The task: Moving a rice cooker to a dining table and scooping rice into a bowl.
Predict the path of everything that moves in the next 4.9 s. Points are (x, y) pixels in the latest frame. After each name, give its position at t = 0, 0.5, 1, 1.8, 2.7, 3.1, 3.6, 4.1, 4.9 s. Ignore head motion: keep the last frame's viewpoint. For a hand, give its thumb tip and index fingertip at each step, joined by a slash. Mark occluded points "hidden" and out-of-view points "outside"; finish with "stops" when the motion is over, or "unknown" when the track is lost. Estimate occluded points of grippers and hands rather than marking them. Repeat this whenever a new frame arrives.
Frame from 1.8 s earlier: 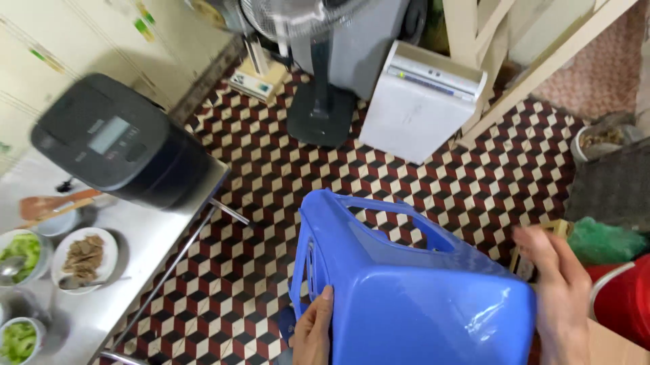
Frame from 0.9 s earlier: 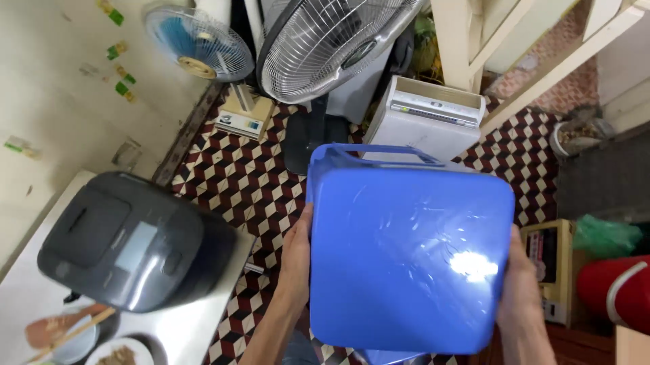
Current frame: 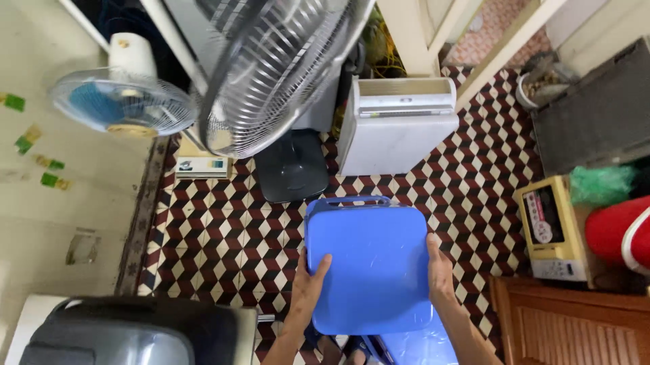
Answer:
blue plastic stool: (368, 267) (370, 213) (380, 190) (383, 176) stops
blue plastic stool: (416, 347) (416, 347) (416, 347) (439, 308) (309, 247) (213, 227) (173, 201) (127, 221) (131, 219)
black rice cooker: (122, 333) (122, 333) (122, 333) (122, 333) (122, 333) (122, 333) (122, 333) (122, 333) (154, 334)
left hand: (329, 255)/(303, 248) (344, 189)/(327, 187) (355, 181)/(344, 173) (405, 289)/(390, 282) (258, 232)/(247, 223) (213, 243)/(193, 235) (172, 248)/(177, 249) (177, 250)/(180, 253) outside
right hand: (430, 236)/(425, 248) (415, 194)/(420, 196) (414, 181)/(429, 178) (493, 330)/(482, 344) (377, 248)/(363, 243) (292, 211)/(296, 211) (225, 183)/(210, 189) (176, 201)/(170, 209) (62, 264)/(99, 258)

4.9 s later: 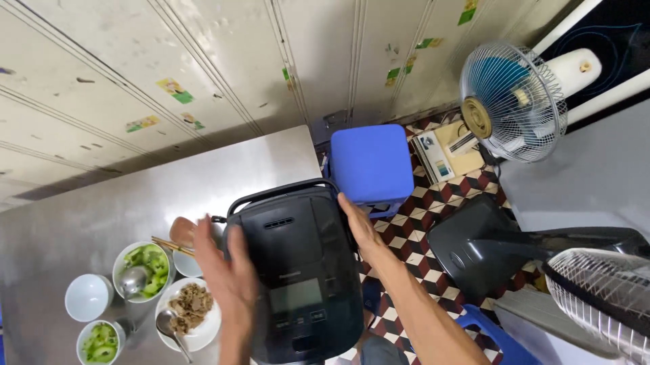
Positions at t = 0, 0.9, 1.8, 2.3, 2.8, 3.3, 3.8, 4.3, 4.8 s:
black rice cooker: (295, 274) (291, 271) outside outside outside outside outside stops
large black pedestal fan: (599, 299) (599, 299) (599, 299) (599, 299) (599, 299) (599, 299) (599, 299) (599, 299) (604, 241)
left hand: (241, 231)/(213, 217) (221, 247)/(231, 275) outside outside outside outside outside (564, 343)/(516, 288) outside/(565, 169)
right hand: (344, 196)/(342, 198) (331, 252)/(340, 291) outside outside outside outside outside outside outside

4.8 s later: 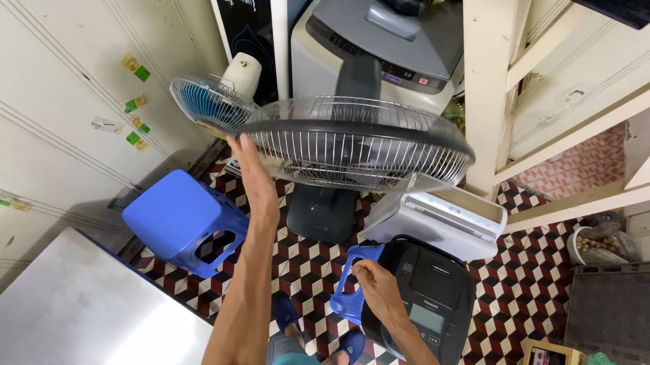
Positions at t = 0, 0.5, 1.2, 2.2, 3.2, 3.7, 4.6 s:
large black pedestal fan: (350, 144) (321, 157) stops
left hand: (246, 143)/(229, 140) (294, 197)/(281, 183) (316, 318)/(325, 310) outside outside outside outside
right hand: (356, 271)/(352, 273) (379, 250)/(379, 244) (377, 308)/(371, 305) outside outside outside outside

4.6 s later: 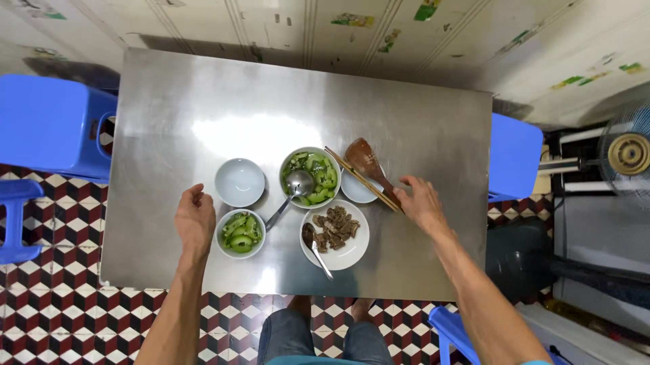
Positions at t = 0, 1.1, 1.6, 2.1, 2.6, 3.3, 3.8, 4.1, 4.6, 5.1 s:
pale blue rice bowl: (240, 182) (214, 181) (321, 256) outside outside outside outside outside outside outside
wooden rice paddle: (370, 167) (429, 175) (437, 325) outside outside outside outside outside outside outside
left hand: (208, 197)/(202, 186) (204, 197)/(203, 192) (298, 272)/(296, 244) outside outside outside outside outside outside outside
right hand: (397, 191)/(401, 183) (431, 207)/(430, 209) (426, 334)/(411, 337) outside outside outside outside outside outside outside

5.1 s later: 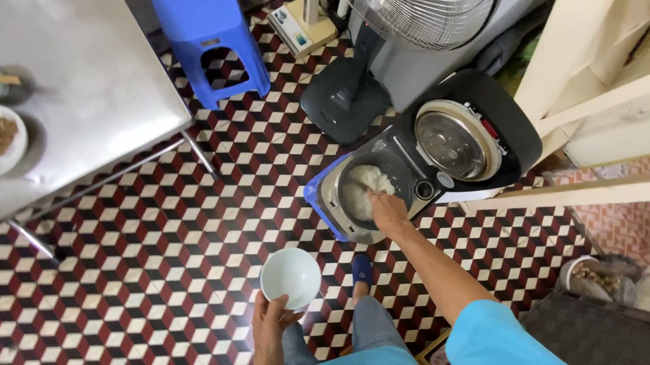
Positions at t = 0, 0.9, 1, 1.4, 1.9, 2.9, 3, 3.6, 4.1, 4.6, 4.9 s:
pale blue rice bowl: (290, 279) (353, 279) (355, 278) (354, 290) (359, 286) (360, 288) (360, 288) (359, 285) (353, 274) (386, 204) (405, 196)
wooden rice paddle: (368, 191) (380, 206) (381, 207) (386, 214) (384, 207) (379, 180) (379, 185) (388, 206) (391, 207) (426, 208) (430, 201)
left hand: (284, 298)/(273, 284) (352, 298)/(338, 289) (354, 298)/(341, 287) (354, 308)/(340, 298) (357, 305)/(341, 293) (358, 305)/(343, 295) (359, 305)/(343, 295) (357, 303)/(340, 292) (353, 292)/(337, 278) (397, 216)/(364, 206) (407, 203)/(381, 200)
right hand: (378, 202)/(373, 193) (406, 179)/(401, 172) (407, 187)/(410, 187) (394, 216)/(398, 220) (402, 215)/(395, 217) (398, 192)/(399, 193) (391, 196)/(396, 199) (401, 215)/(398, 215) (404, 211)/(396, 210) (444, 222)/(437, 213) (453, 234)/(446, 215)

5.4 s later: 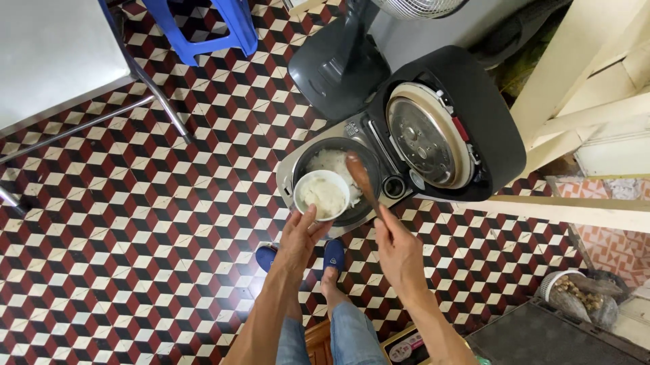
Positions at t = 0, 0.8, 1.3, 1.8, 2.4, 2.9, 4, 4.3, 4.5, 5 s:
black rice cooker: (394, 147) (394, 147) (394, 147) (394, 147) (394, 147) (394, 147) (394, 147) (378, 140) (340, 154) (316, 170)
pale blue rice bowl: (321, 196) (277, 227) (323, 201) (328, 198) (312, 199) (267, 210) (266, 224) (262, 225) (236, 245) (230, 258)
wooden rice paddle: (362, 179) (333, 196) (336, 202) (331, 218) (356, 200) (331, 185) (415, 187) (580, 81) (454, 96) (270, 165)
left hand: (310, 206)/(307, 202) (270, 245)/(268, 226) (316, 219)/(310, 201) (321, 217)/(320, 198) (305, 218)/(307, 203) (261, 227)/(253, 210) (256, 246)/(260, 224) (249, 253)/(255, 230) (227, 272)/(233, 249) (220, 287)/(224, 260)
right hand: (376, 223)/(376, 205) (353, 209)/(349, 203) (356, 251)/(356, 225) (354, 271)/(354, 243) (372, 255)/(372, 235) (348, 208)/(346, 208) (421, 239)/(420, 243) (513, 158)/(496, 161) (433, 172)/(418, 172) (290, 204)/(291, 211)

